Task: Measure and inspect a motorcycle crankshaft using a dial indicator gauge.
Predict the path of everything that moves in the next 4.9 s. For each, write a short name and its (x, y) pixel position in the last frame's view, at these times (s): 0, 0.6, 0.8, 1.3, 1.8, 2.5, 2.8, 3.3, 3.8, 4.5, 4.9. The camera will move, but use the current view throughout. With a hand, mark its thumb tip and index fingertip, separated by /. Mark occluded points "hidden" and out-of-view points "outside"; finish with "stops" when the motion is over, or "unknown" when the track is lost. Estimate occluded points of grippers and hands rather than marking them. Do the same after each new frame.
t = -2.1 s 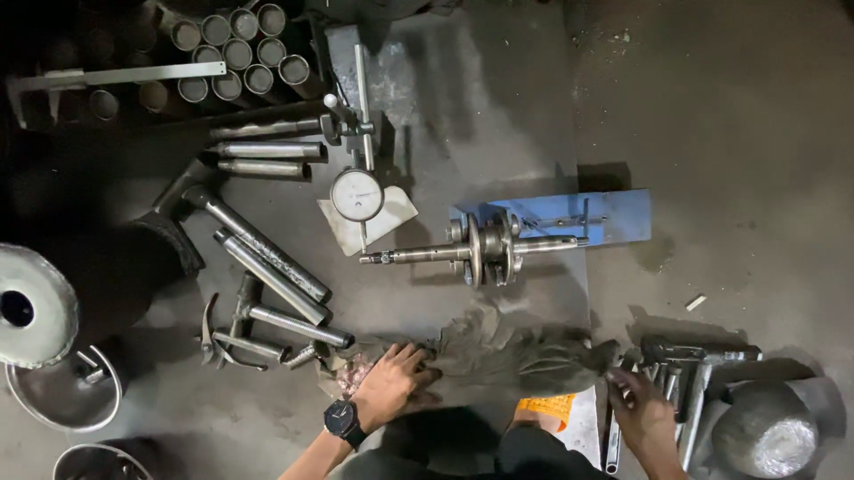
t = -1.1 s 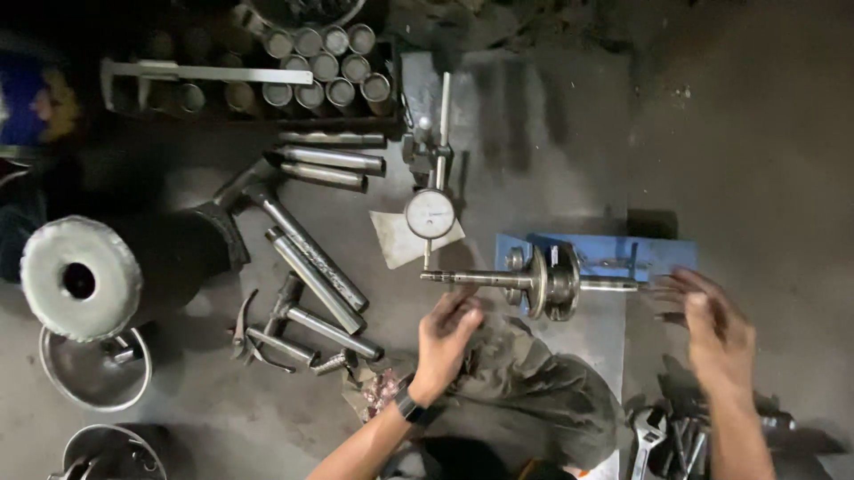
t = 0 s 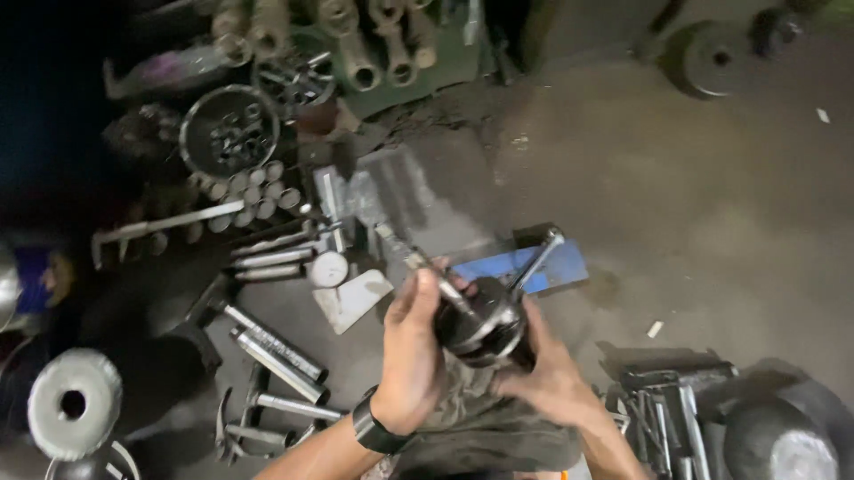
steel motorcycle crankshaft: (480, 324) outside outside outside (504, 328) (472, 321) (482, 321) (507, 335) stops
left hand: (428, 276)/(452, 270) (428, 304)/(441, 297) (477, 309)/(491, 295) (548, 347)/(551, 337) (446, 342)/(442, 318) (434, 342)/(434, 327) (444, 344)/(433, 320) (478, 367)/(452, 331) stops
right hand: (495, 382)/(516, 292) outside outside outside (573, 343)/(571, 310) (514, 323)/(507, 306) (536, 320)/(537, 294) (570, 330)/(568, 333) (572, 326)/(565, 335) (573, 320)/(572, 335) (567, 336)/(563, 330)

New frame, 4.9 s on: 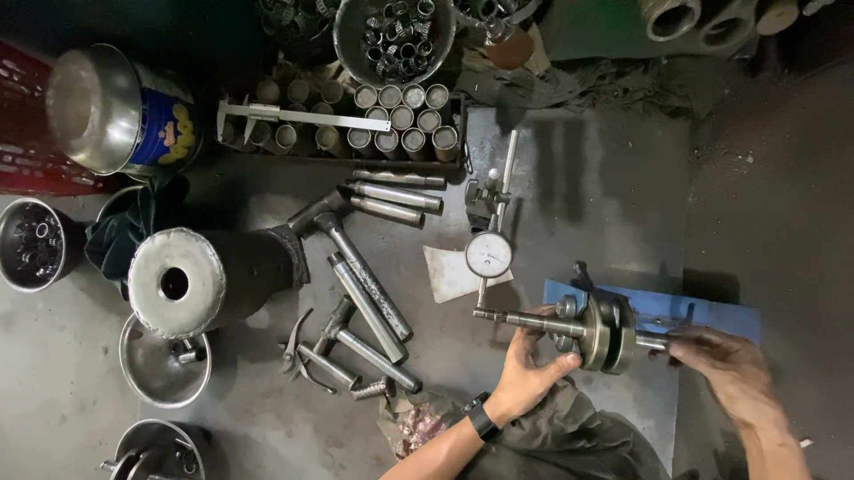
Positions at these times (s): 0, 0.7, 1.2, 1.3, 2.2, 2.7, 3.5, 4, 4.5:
steel motorcycle crankshaft: (608, 333) (595, 303) (631, 415) (632, 410) (720, 464) (608, 328) (600, 305) (600, 317) (599, 319)
left hand: (574, 361)/(552, 309) (535, 308)/(533, 308) (555, 381)/(653, 385) (552, 363)/(638, 362) (583, 303)/(591, 291) (541, 319)/(546, 308) (546, 314)/(540, 283) (569, 345)/(553, 294) (465, 293)/(452, 269)
right hand: (677, 351)/(672, 342) (661, 320)/(656, 309) outside/(703, 393) (634, 479)/(648, 371) outside (657, 360)/(657, 340) (659, 411)/(659, 366) (709, 334)/(696, 344) (708, 357)/(707, 338)

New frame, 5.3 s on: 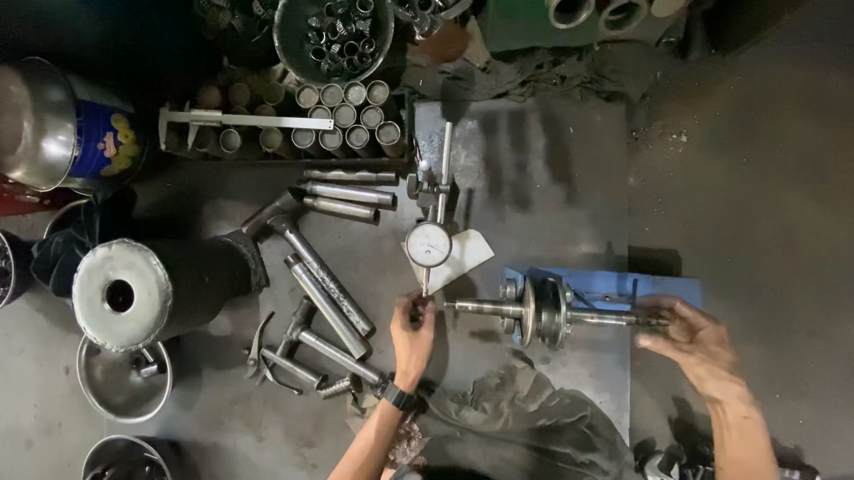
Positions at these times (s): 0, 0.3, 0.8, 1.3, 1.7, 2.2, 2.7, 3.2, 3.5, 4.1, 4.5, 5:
steel motorcycle crankshaft: (544, 311) (545, 306) (548, 315) (546, 317) (551, 324) (554, 326) (552, 324) (552, 325) (553, 323) (554, 319) (526, 353) (768, 447)
dial indicator on magnetic stand: (428, 244) (428, 244) (428, 244) (479, 240) (483, 248) (485, 251) (485, 251) (486, 252) (486, 251) (493, 269) stops
left hand: (430, 305)/(422, 294) (431, 278)/(415, 261) (425, 193)/(432, 194) (474, 213)/(471, 169) (477, 219)/(462, 160) (477, 215)/(462, 161) (478, 222)/(465, 161) (478, 218)/(465, 160) (480, 222)/(466, 159) (474, 295)/(469, 274) (447, 338)/(472, 329) outside
right hand: (641, 336)/(643, 310) (661, 306)/(646, 307) (680, 306)/(650, 306) (678, 312)/(650, 317) (661, 327)/(648, 322) (658, 339)/(654, 326) (670, 329)/(650, 322) (654, 345)/(649, 327) (670, 331)/(654, 320) (665, 326)/(657, 327) (642, 367)/(638, 346) outside/(795, 443)

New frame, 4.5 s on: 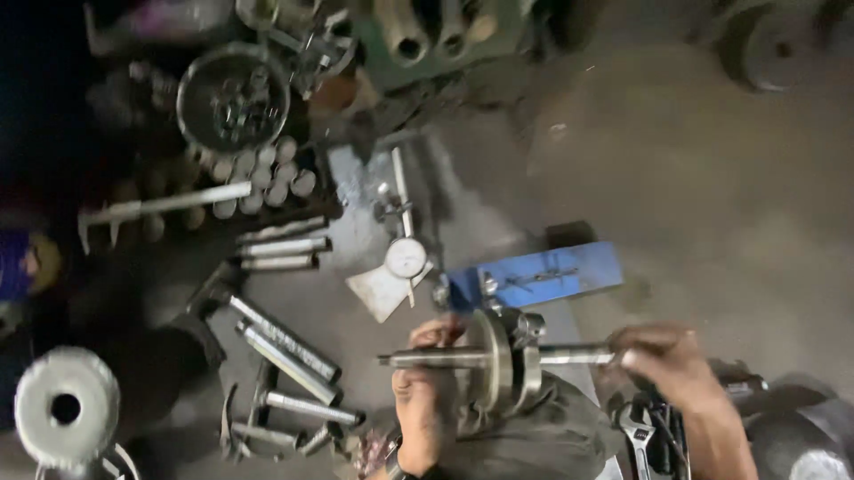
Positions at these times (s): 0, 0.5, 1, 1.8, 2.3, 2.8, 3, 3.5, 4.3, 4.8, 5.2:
steel motorcycle crankshaft: (504, 360) (733, 413) outside (766, 462) (542, 363) (533, 348) (533, 345) (540, 344) (541, 345) (542, 345) (534, 347)
left hand: (428, 349)/(450, 340) (814, 461)/(799, 400) (703, 434)/(683, 404) (695, 451)/(694, 415) (485, 375)/(484, 361) (483, 364)/(484, 361) (484, 364)/(482, 354) (518, 376)/(491, 336) stops
right hand: (612, 359)/(605, 342) (803, 444)/(754, 406) outside outside/(828, 404) (596, 375)/(591, 350) (580, 358)/(572, 338) (588, 358)/(581, 323) (630, 333)/(625, 336) (648, 328)/(643, 338) (638, 350)/(635, 329) (638, 333)/(637, 332)

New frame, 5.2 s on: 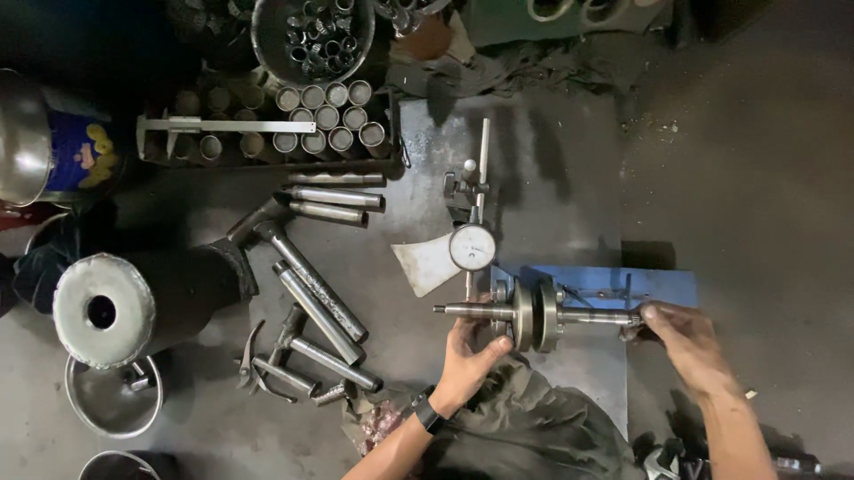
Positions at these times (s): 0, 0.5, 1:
steel motorcycle crankshaft: (534, 315) (527, 309) (537, 371)
left hand: (509, 342)/(491, 298) (495, 333)/(481, 295) (443, 340)/(477, 331)
right hand: (646, 314)/(645, 312) (629, 316)/(627, 310) (693, 413)/(689, 404)

